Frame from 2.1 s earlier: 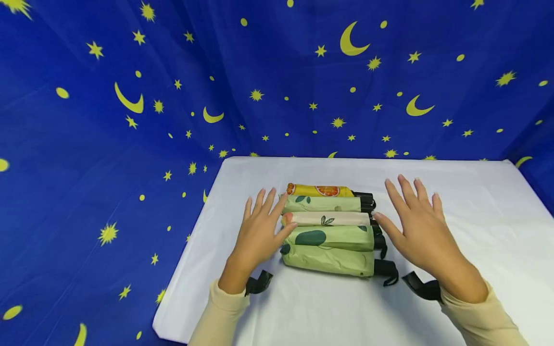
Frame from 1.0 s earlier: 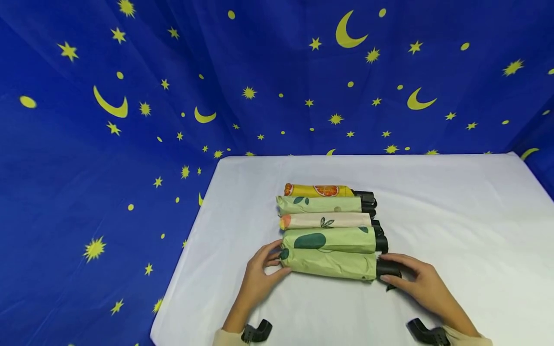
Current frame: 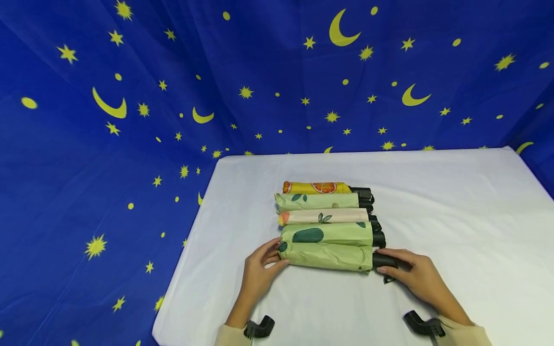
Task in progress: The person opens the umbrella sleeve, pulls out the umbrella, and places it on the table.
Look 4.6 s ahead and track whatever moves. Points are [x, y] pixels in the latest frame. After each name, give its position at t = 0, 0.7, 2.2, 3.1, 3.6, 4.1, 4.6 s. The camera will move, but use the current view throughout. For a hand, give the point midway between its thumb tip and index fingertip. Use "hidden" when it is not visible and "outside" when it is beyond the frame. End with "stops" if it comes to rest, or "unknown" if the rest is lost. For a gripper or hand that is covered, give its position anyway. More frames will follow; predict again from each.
light green umbrella sleeve with small leaves: [326, 256] [324, 251] [320, 244] [318, 250] stops
black folded umbrella with green tip: [385, 261] [387, 257] [400, 246] [404, 252] [406, 251] stops
left hand: [282, 250] [275, 245] [279, 245] [273, 252] [270, 252] [266, 252] [262, 249]
right hand: [377, 260] [380, 255] [382, 246] [388, 252] [390, 250] [393, 250] [398, 250]

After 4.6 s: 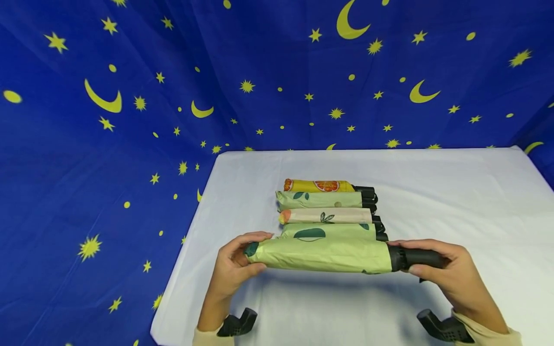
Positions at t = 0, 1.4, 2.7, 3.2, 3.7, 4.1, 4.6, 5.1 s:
light green umbrella sleeve with small leaves: [319, 255] [314, 258] [307, 260] [304, 259] [301, 258] [298, 258] [295, 258] [290, 256]
black folded umbrella with green tip: [416, 259] [421, 262] [419, 263] [421, 264] [422, 264] [422, 264] [425, 265] [427, 265]
left hand: [263, 252] [254, 252] [246, 255] [244, 254] [241, 254] [238, 255] [236, 256] [232, 253]
right hand: [404, 255] [418, 259] [423, 259] [429, 260] [438, 260] [442, 260] [451, 262] [458, 263]

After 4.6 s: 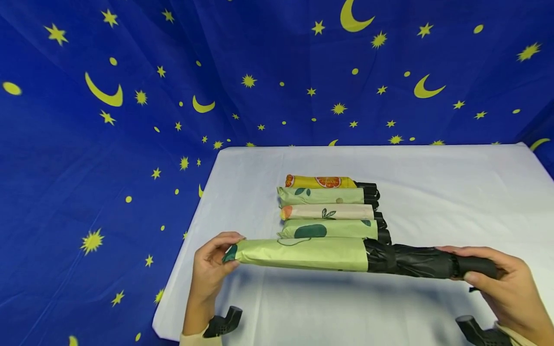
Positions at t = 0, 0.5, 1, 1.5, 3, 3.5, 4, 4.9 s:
light green umbrella sleeve with small leaves: [296, 254] [291, 251] [280, 250] [279, 252] [289, 258] stops
black folded umbrella with green tip: [427, 262] [428, 262] [428, 264] [413, 268] [397, 269] stops
black folded umbrella with yellow tip: [384, 235] [384, 235] [384, 235] [384, 235] [384, 235] [385, 234] [385, 238] [400, 232]
left hand: [237, 251] [233, 249] [225, 246] [231, 251] [273, 224] [289, 230] [288, 230] [263, 217]
right hand: [454, 259] [461, 261] [472, 264] [458, 269] [395, 239] [377, 235] [376, 238] [389, 232]

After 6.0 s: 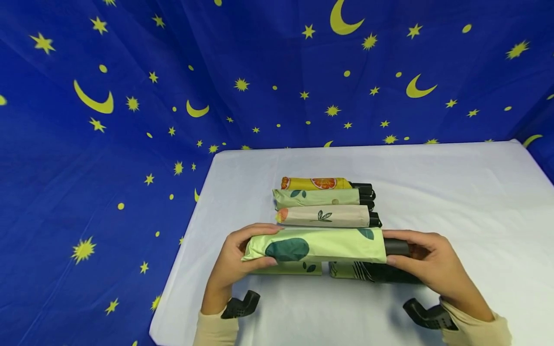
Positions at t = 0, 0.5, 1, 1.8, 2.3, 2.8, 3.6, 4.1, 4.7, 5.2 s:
light green umbrella sleeve with large dark oval: [316, 245] [314, 244] [313, 244] [314, 243] [312, 243] [313, 243] [310, 244] [305, 244] [300, 244] [298, 244]
black folded umbrella with yellow tip: [397, 247] [400, 248] [404, 249] [409, 249] [413, 249] stops
left hand: [274, 246] [271, 246] [271, 247] [271, 246] [268, 245] [264, 243] [260, 243] [256, 243] [251, 243] [250, 243]
right hand: [383, 247] [389, 247] [395, 246] [405, 246] [411, 247] [417, 247] [421, 247] [425, 247] stops

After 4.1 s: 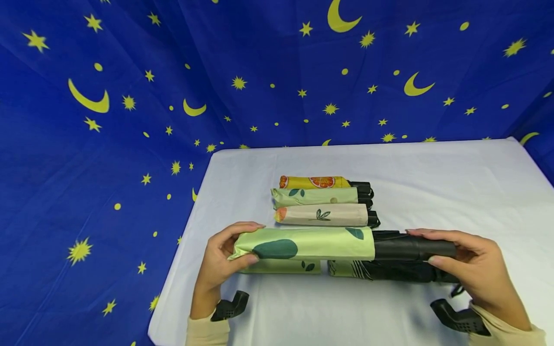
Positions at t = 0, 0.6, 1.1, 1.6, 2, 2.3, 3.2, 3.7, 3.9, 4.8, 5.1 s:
light green umbrella sleeve with large dark oval: [303, 243] [300, 242] [300, 242] [298, 241] [298, 241] [295, 243] [293, 245] [290, 243] [289, 243] [275, 240] [268, 230]
left hand: [254, 243] [250, 243] [249, 242] [247, 243] [246, 242] [243, 242] [239, 241] [235, 239] [234, 239] [224, 234] [224, 229]
right hand: [423, 245] [425, 246] [426, 247] [427, 246] [428, 246] [432, 246] [439, 247] [444, 247] [448, 247] [464, 245] [466, 242]

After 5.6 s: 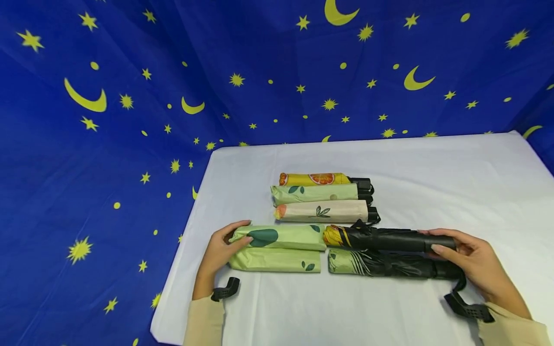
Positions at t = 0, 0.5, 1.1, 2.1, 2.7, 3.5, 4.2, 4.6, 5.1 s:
black folded umbrella with yellow tip: [391, 240] [373, 239] [373, 239] [373, 239] hidden hidden hidden hidden hidden
cream umbrella sleeve with peach print: [322, 211] [322, 211] [321, 211] [331, 217] [330, 236] [312, 238] [312, 232] [306, 232] [306, 233]
black folded umbrella with blocky handle: [373, 213] [373, 213] [373, 212] [418, 220] [418, 236] [403, 242] [407, 239] stops
left hand: [246, 231] [259, 220] [282, 208] [269, 215] [271, 241] [258, 245] [253, 240] [246, 234] [244, 233]
right hand: [430, 237] [414, 237] [373, 214] [407, 219] [405, 235] [389, 242] [396, 238] [401, 237] [409, 236]

